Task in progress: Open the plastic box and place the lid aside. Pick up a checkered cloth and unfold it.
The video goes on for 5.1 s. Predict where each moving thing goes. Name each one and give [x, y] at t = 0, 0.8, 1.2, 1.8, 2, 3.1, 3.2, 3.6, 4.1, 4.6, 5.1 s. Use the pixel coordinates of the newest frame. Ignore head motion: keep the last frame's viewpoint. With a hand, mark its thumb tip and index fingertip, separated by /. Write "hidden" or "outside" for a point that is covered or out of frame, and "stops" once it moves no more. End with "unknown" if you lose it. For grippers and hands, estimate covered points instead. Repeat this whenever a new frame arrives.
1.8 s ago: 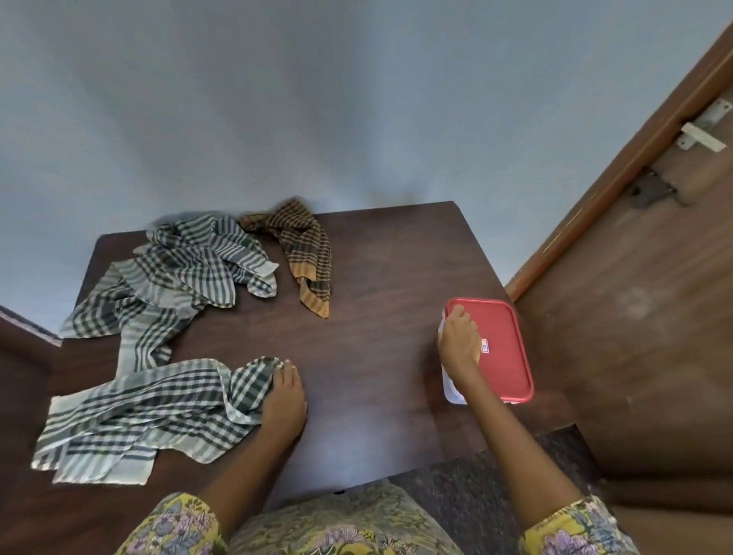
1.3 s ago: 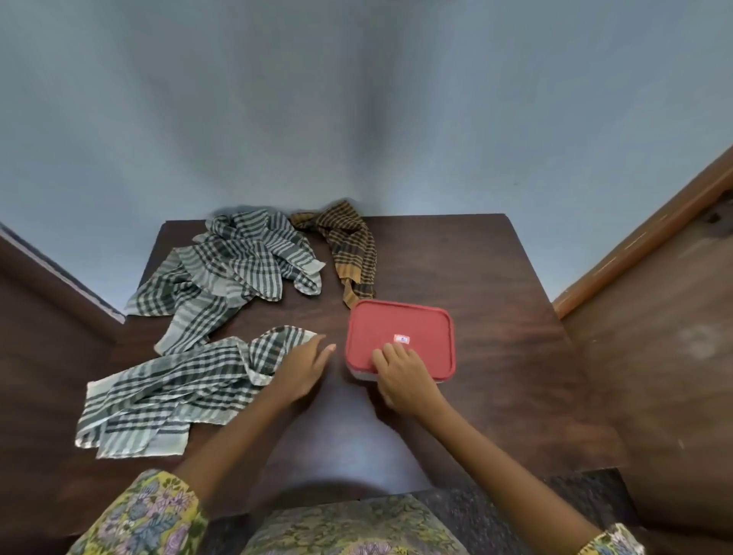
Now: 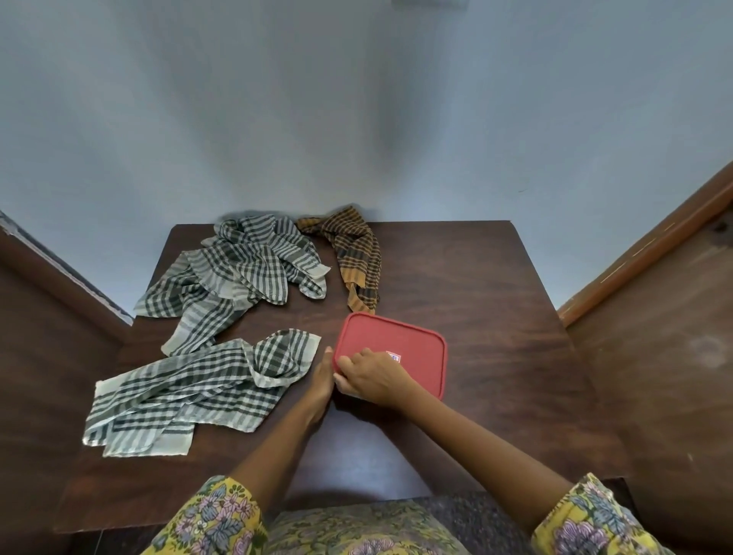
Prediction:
red plastic lid: [396, 352] [399, 365] [402, 358] [515, 315] [545, 354] [553, 368] stops
clear plastic box: [384, 378] [390, 401] [391, 396] [435, 401] [462, 398] [503, 367] stops
black and white checkered cloth: [197, 389] [197, 389] [197, 389] [197, 389] [197, 389] [197, 389] [197, 389] [194, 392] [242, 332] [297, 218] [288, 299]
left hand: [332, 353]/[352, 363] [341, 354]/[362, 357] [338, 353]/[358, 355] [370, 347]/[346, 360] [427, 401]/[405, 370] [449, 359]/[456, 368] [420, 361]/[428, 370] [279, 418]/[270, 396] [242, 300]/[243, 299] [121, 195]/[129, 185] [186, 368]/[186, 364]
right hand: [339, 384]/[355, 378] [427, 418]/[432, 380] [426, 401]/[434, 378] [528, 332]/[515, 336] [555, 377]/[560, 381] [583, 314]/[586, 304] [546, 286]/[539, 275] [304, 372]/[299, 352] [307, 275]/[313, 284] [432, 122]/[423, 123] [391, 328]/[390, 332]

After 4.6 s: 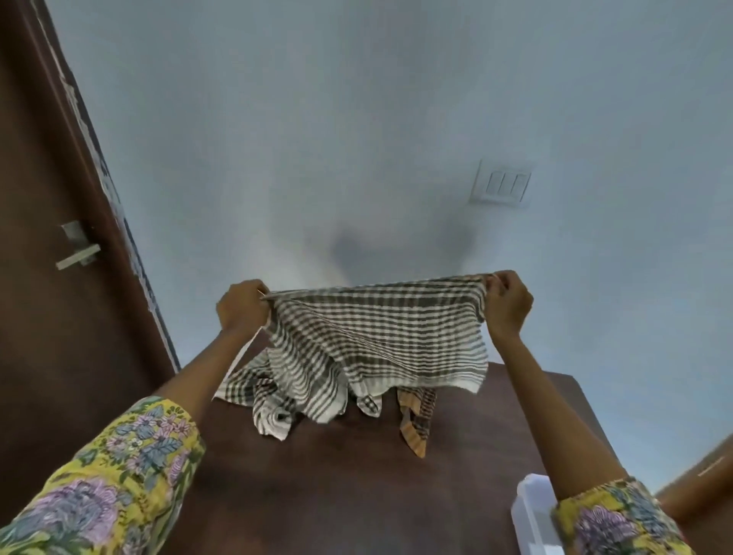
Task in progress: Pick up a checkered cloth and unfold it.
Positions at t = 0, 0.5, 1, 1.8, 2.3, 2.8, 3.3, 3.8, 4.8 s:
black and white checkered cloth: [378, 338] [350, 409] [357, 440] [356, 415] [362, 413] [372, 416] [374, 375] [381, 345] [401, 347]
left hand: [260, 300]/[266, 293] [247, 455]/[246, 452] [262, 494]/[264, 492] [356, 392]/[358, 392] [366, 422]/[369, 420] [331, 426]/[328, 425] [319, 345]/[312, 346] [322, 275]/[324, 274] [346, 276]/[341, 277]
right hand: [498, 283]/[490, 282] [444, 462]/[442, 467] [440, 523]/[446, 527] [357, 412]/[364, 420] [361, 406]/[362, 412] [383, 379]/[376, 382] [424, 325]/[419, 322] [458, 311]/[454, 309] [495, 296]/[486, 294]

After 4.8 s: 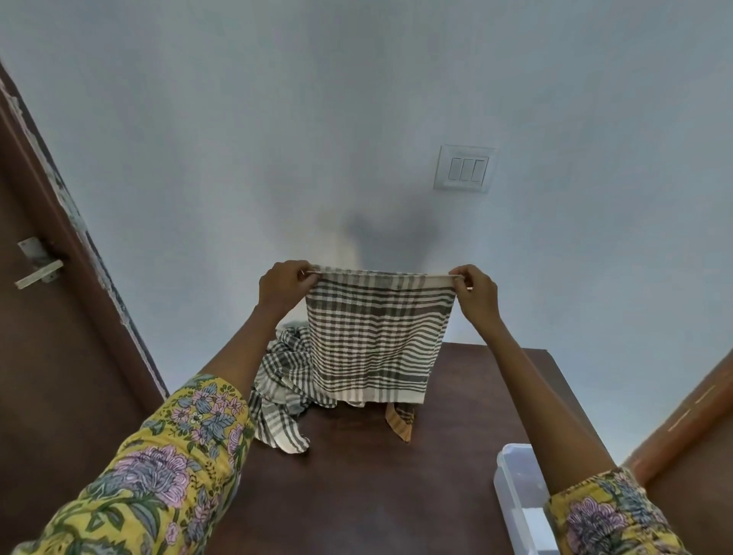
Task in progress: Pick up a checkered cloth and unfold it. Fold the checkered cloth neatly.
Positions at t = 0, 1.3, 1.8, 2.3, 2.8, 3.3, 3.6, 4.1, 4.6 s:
black and white checkered cloth: [376, 335] [357, 344] [400, 336] [321, 501] [317, 527] [353, 541] [359, 540] [358, 536] [360, 522]
left hand: [315, 271]/[311, 272] [279, 273]/[282, 278] [317, 273]/[323, 288] [243, 474]/[230, 462] [305, 522]/[287, 494] [346, 490]/[339, 467] [310, 446]/[293, 427] [322, 429]/[309, 408] [342, 452]/[329, 428]
right hand: [461, 278]/[452, 277] [429, 294]/[423, 292] [445, 273]/[447, 270] outside [321, 506]/[331, 473] [355, 478]/[366, 455] [378, 477]/[393, 446] [377, 435]/[383, 415] [398, 422]/[409, 405]

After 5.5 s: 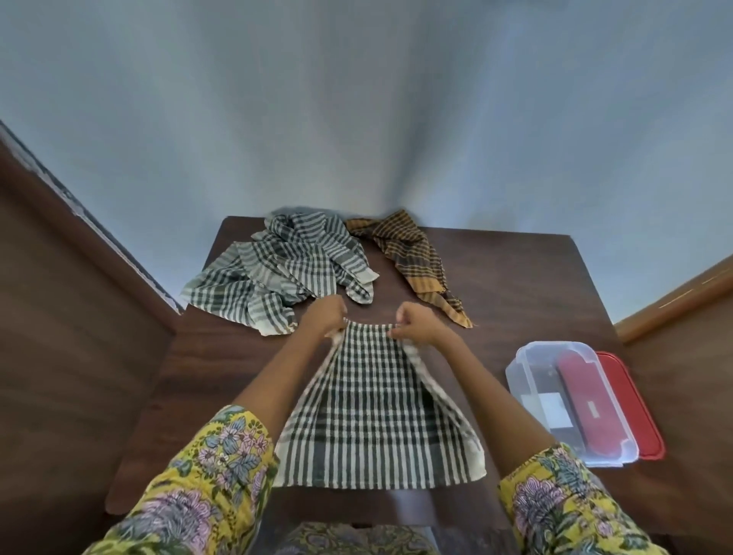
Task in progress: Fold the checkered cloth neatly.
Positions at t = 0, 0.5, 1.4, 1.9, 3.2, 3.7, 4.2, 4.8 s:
black and white checkered cloth: [376, 412] [383, 387] [373, 297] [395, 282] [373, 367] [376, 372] [382, 374] [381, 377]
left hand: [342, 323]/[339, 317] [368, 314]/[373, 317] [335, 241]/[328, 247] [339, 202]/[340, 203] [341, 363]/[343, 329] [307, 383]/[298, 386] [332, 396]/[330, 393] [310, 426]/[326, 413]
right hand: [388, 335]/[400, 325] [373, 326]/[373, 318] [407, 265]/[419, 263] [445, 242]/[450, 233] [383, 336]/[378, 325] [427, 348]/[453, 348] [436, 355]/[452, 356] [441, 378]/[453, 379]

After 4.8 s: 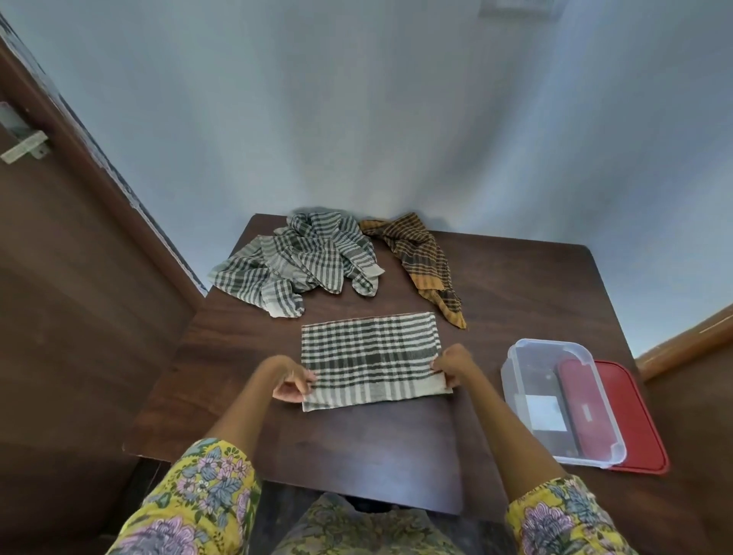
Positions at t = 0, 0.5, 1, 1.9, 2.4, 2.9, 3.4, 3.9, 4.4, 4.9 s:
black and white checkered cloth: [373, 360] [370, 361] [370, 362] [379, 367] [390, 338] [397, 326] [368, 303] [374, 357] [372, 354] [372, 349]
left hand: [302, 398]/[319, 389] [300, 363]/[295, 357] [333, 346]/[320, 326] [324, 335]/[332, 320] [380, 305]/[382, 303] [363, 298]/[373, 301] [353, 281]/[337, 272] [371, 322]/[368, 301] [351, 354]/[341, 329] [327, 329]/[324, 338]
right hand: [433, 369]/[442, 369] [431, 338]/[439, 325] [382, 338]/[388, 313] [410, 321]/[412, 314] [386, 293]/[386, 291] [407, 291]/[397, 287] [392, 291]/[392, 278] [422, 365]/[432, 355] [382, 340]/[380, 322] [403, 313]/[406, 321]

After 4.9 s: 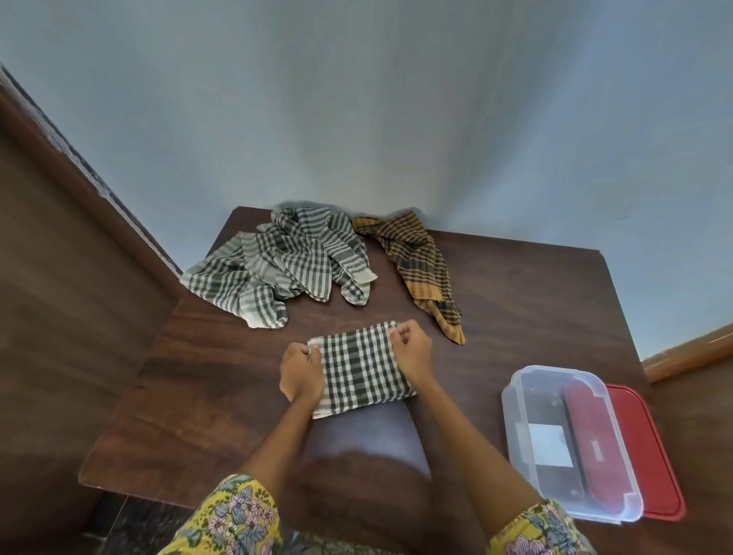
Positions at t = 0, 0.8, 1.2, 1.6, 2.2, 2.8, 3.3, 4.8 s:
black and white checkered cloth: [360, 368] [364, 362] [364, 362] [367, 362] [371, 390] [379, 364] [375, 381] [457, 343]
left hand: [311, 345]/[307, 354] [323, 362]/[317, 363] [367, 360]/[359, 331] [338, 355]/[326, 328] [374, 363]/[372, 347] [352, 345]/[359, 337] [327, 374]/[343, 374] [445, 342]/[459, 337]
right hand: [395, 329]/[398, 339] [404, 360]/[409, 336] [365, 340]/[368, 317] [387, 354]/[410, 324] [380, 359]/[387, 348] [411, 359]/[405, 351] [420, 399]/[406, 394] [465, 333]/[468, 329]

